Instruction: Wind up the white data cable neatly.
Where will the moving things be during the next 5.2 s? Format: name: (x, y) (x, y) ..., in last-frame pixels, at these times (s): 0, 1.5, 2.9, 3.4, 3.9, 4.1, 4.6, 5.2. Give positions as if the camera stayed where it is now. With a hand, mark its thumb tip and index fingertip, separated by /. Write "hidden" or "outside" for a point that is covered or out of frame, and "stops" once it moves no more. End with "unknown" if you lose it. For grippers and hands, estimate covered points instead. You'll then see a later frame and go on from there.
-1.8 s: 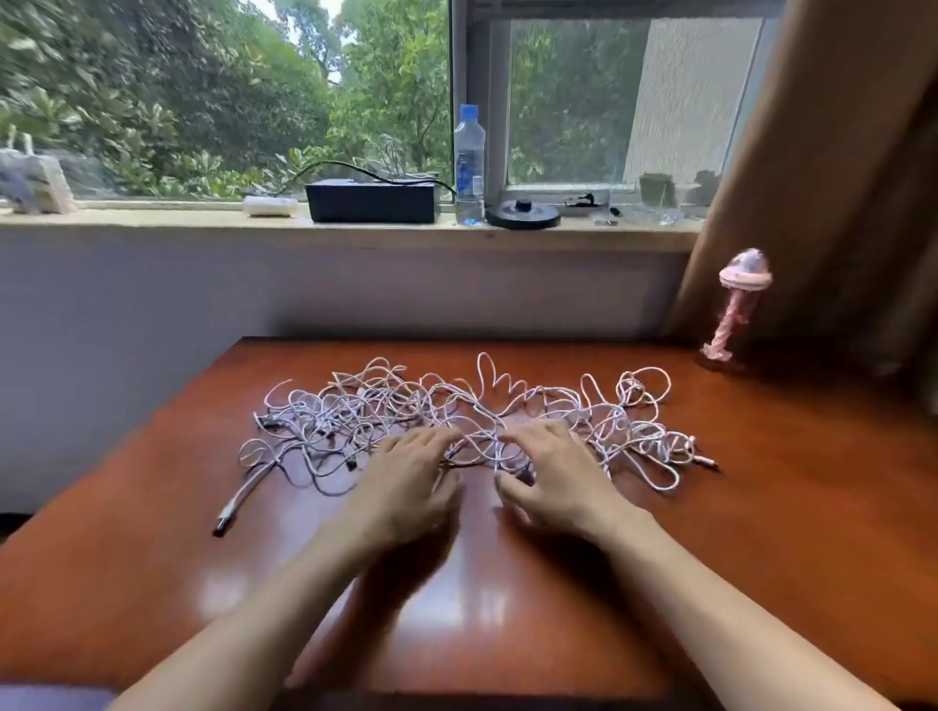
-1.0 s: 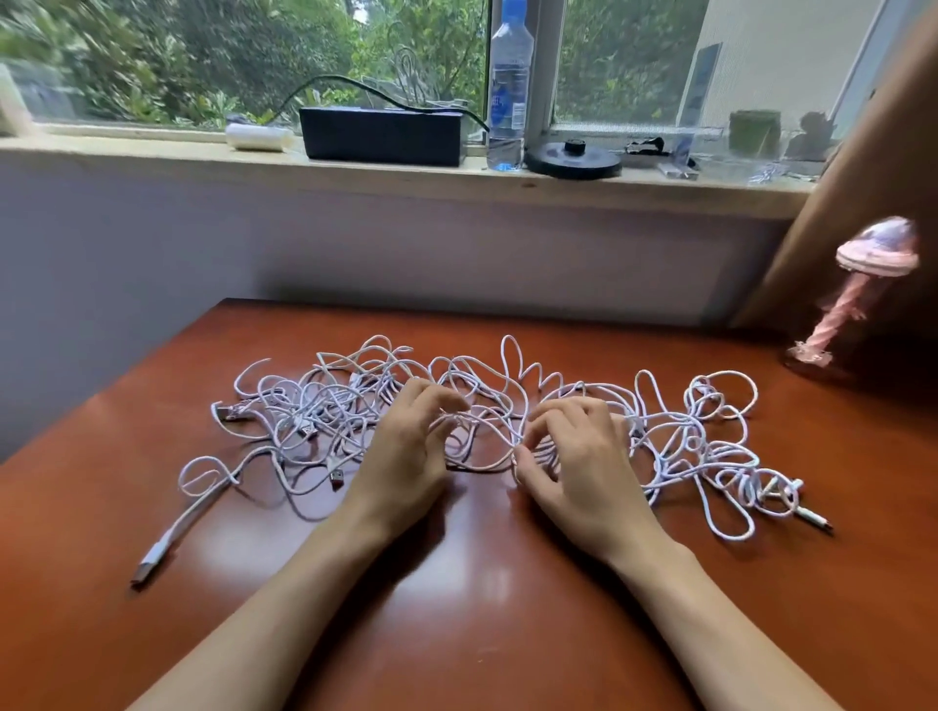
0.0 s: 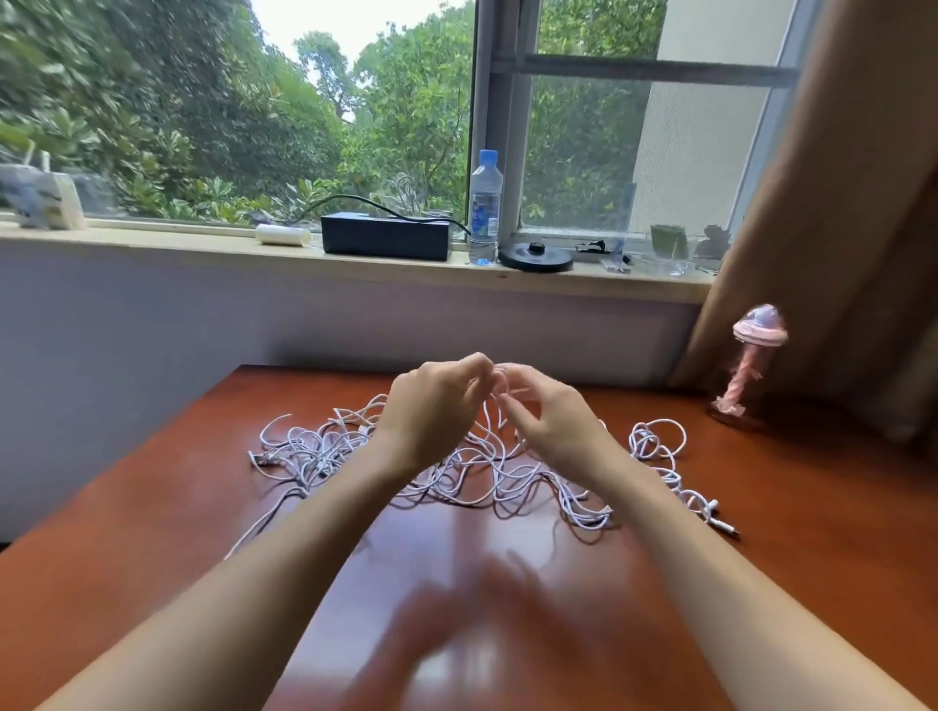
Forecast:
white data cable: (495, 393) (502, 398) (515, 413) (502, 455) (501, 454) (501, 469) (467, 445) (476, 441)
left hand: (500, 369)/(490, 376) (467, 333)/(472, 352) (507, 376)/(529, 380) (451, 364)/(493, 366) (498, 412)/(498, 462) (502, 423)/(527, 471) (454, 426)/(456, 461) (433, 401)/(455, 410)
right hand: (498, 397)/(487, 382) (508, 457)/(504, 453) (509, 420)/(541, 422) (520, 445)/(518, 472) (532, 430)/(507, 397) (482, 429)/(460, 426) (483, 446)/(470, 439) (492, 446)/(496, 458)

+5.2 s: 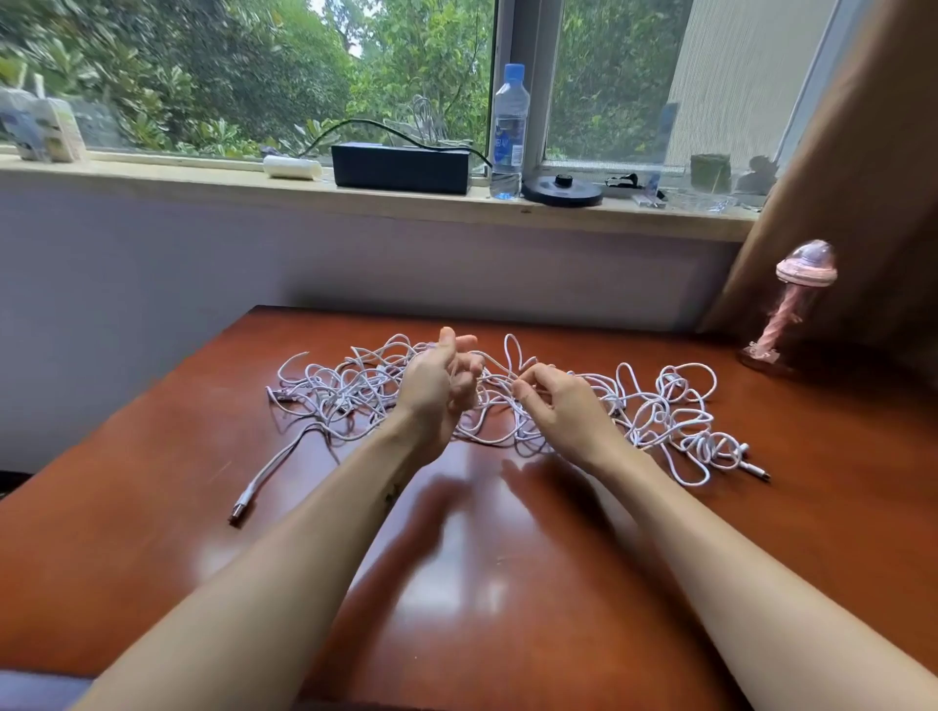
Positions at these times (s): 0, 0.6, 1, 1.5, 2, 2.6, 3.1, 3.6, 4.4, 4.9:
white data cable: (498, 378) (487, 398) (481, 404) (511, 397) (535, 391) (545, 392) (539, 380) (538, 384) (488, 419) (516, 413)
left hand: (454, 336)/(477, 345) (479, 343)/(433, 305) (444, 340)/(439, 329) (510, 355)/(519, 335) (524, 423)/(531, 425) (553, 419)/(571, 420) (540, 390)/(563, 400) (507, 354)/(548, 375) (449, 341)/(447, 319) (508, 365)/(519, 343)
right hand: (515, 383)/(518, 396) (505, 411)/(499, 404) (493, 414)/(490, 419) (511, 404)/(519, 389) (551, 381)/(557, 372) (557, 365)/(559, 377) (555, 373)/(561, 378) (551, 388)/(535, 382) (505, 444)/(513, 453) (523, 411)/(533, 403)

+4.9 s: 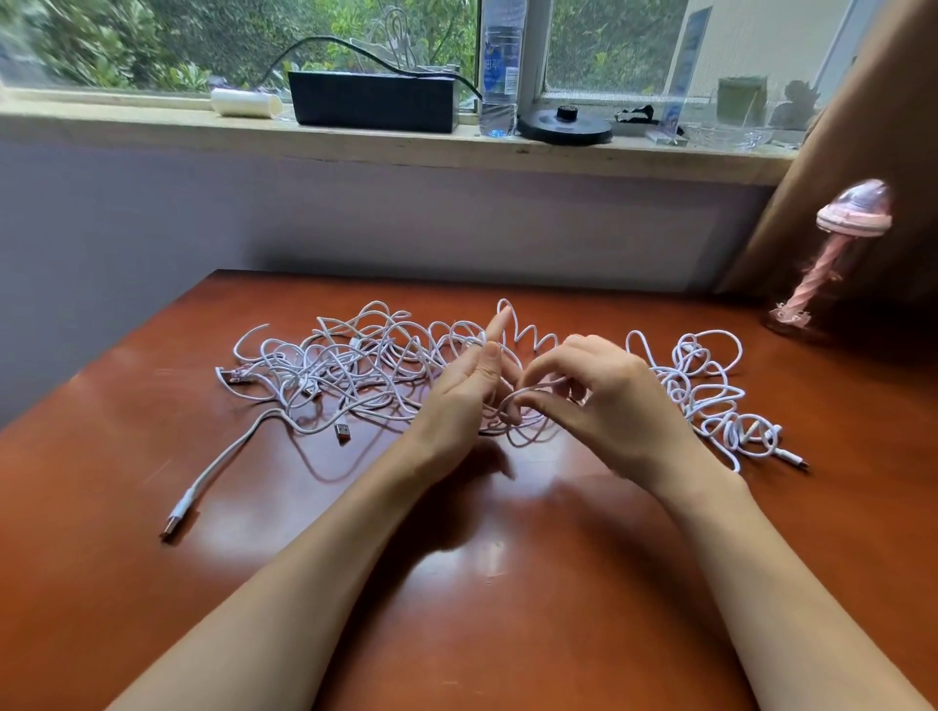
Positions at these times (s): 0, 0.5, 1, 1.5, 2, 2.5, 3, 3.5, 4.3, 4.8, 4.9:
white data cable: (510, 397) (523, 385) (510, 377) (477, 360) (487, 383) (523, 397) (532, 355) (495, 390) (471, 343) (509, 366) (513, 368)
left hand: (500, 340)/(514, 312) (503, 340)/(566, 422) (512, 351)/(554, 381) (439, 309)/(464, 284) (472, 308)/(472, 297) (498, 338)/(540, 381) (522, 352)/(498, 393) (506, 326)/(565, 346) (490, 346)/(460, 285) (528, 385)/(510, 395) (539, 378)/(503, 404)
right hand: (519, 396)/(531, 386) (555, 372)/(556, 350) (547, 365)/(535, 368) (524, 400)/(510, 376) (523, 394)/(515, 389) (531, 396)/(561, 368) (581, 342)/(578, 352) (542, 373)/(526, 372) (547, 386)/(533, 375) (545, 356)/(554, 348) (550, 357)/(565, 348)

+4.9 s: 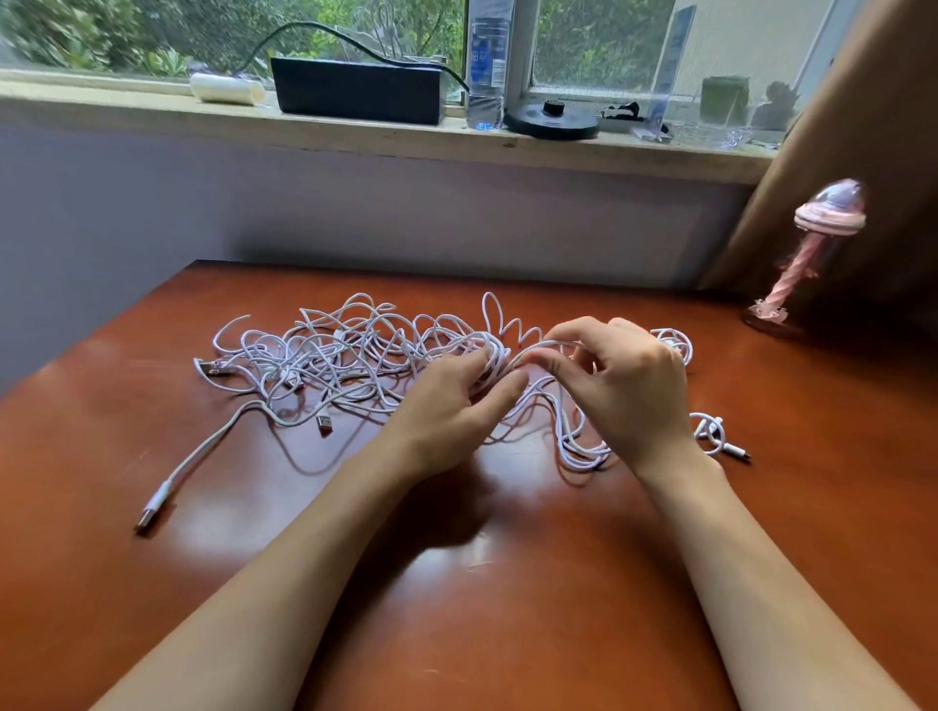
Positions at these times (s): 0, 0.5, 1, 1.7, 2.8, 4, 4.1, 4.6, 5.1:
white data cable: (497, 359) (497, 362) (485, 354) (461, 331) (449, 341) (489, 369) (489, 365) (488, 361) (488, 345)
left hand: (522, 370)/(487, 396) (484, 339)/(467, 378) (475, 312)/(531, 307) (480, 351)/(481, 297) (496, 353)/(438, 376) (503, 349)/(463, 384) (495, 340)/(460, 377) (493, 330)/(459, 380) (489, 325)/(495, 373)
right hand: (533, 348)/(548, 340) (554, 337)/(554, 356) (511, 389)/(506, 384) (512, 382)/(501, 373) (567, 321)/(557, 319) (525, 366)/(516, 390) (519, 378)/(514, 375) (529, 351)/(519, 369) (542, 359)/(532, 391)

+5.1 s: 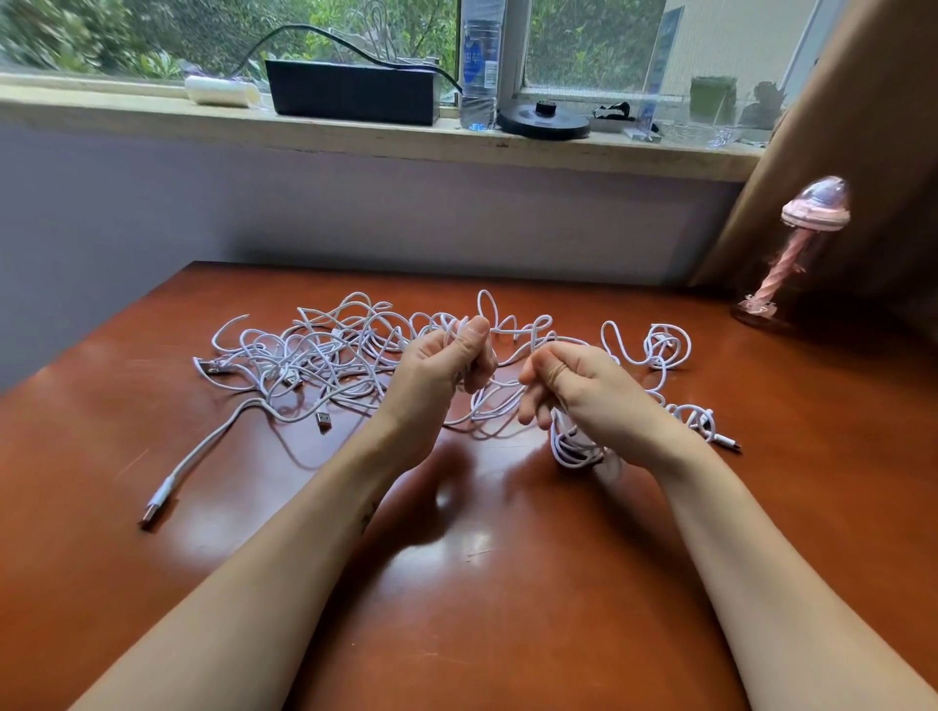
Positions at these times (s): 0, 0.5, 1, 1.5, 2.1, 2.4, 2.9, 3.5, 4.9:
white data cable: (484, 340) (466, 338) (450, 329) (481, 355) (513, 379) (488, 360) (472, 337) (455, 320) (441, 318)
left hand: (484, 321)/(490, 367) (497, 333)/(492, 376) (477, 326)/(441, 368) (509, 362)/(462, 398) (504, 378)/(467, 402) (455, 337)/(421, 367) (451, 303)/(456, 339) (447, 295)/(471, 324) (459, 303)/(490, 327)
right hand: (536, 354)/(527, 385) (553, 336)/(558, 369) (563, 328)/(566, 334) (569, 321)/(559, 334) (538, 344)/(533, 358) (538, 354)/(536, 375) (509, 351)/(509, 391) (522, 339)/(522, 342) (570, 313)/(550, 318)

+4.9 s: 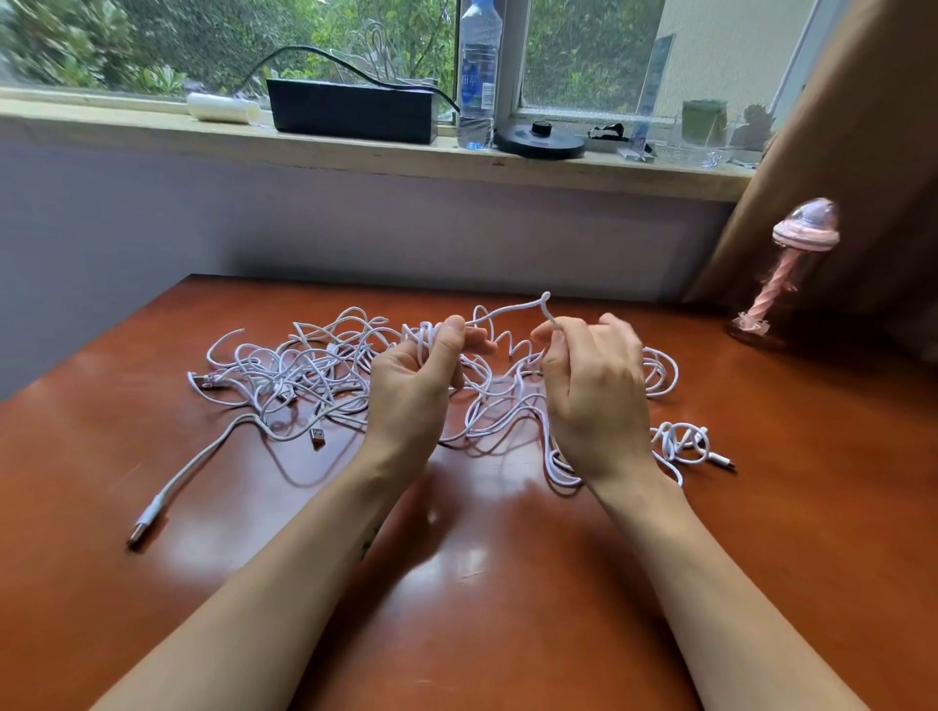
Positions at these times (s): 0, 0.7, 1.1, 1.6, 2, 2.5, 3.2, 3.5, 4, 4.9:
white data cable: (437, 336) (452, 356) (516, 389) (472, 359) (452, 349) (459, 342) (464, 369) (463, 367) (493, 382) (441, 341)
left hand: (454, 321)/(485, 344) (484, 347)/(469, 392) (542, 402)/(514, 453) (473, 347)/(510, 328) (433, 331)/(462, 307) (465, 402)/(481, 329) (486, 379)/(450, 398) (484, 361)/(437, 408) (506, 339)/(531, 394) (428, 320)/(452, 302)
right hand: (565, 331)/(545, 336) (528, 350)/(523, 350) (540, 346)/(535, 346) (519, 373)/(520, 378) (485, 400)/(485, 395) (504, 417)/(486, 398) (528, 393)/(532, 380) (544, 372)/(543, 374) (562, 328)/(554, 351) (497, 382)/(506, 392)

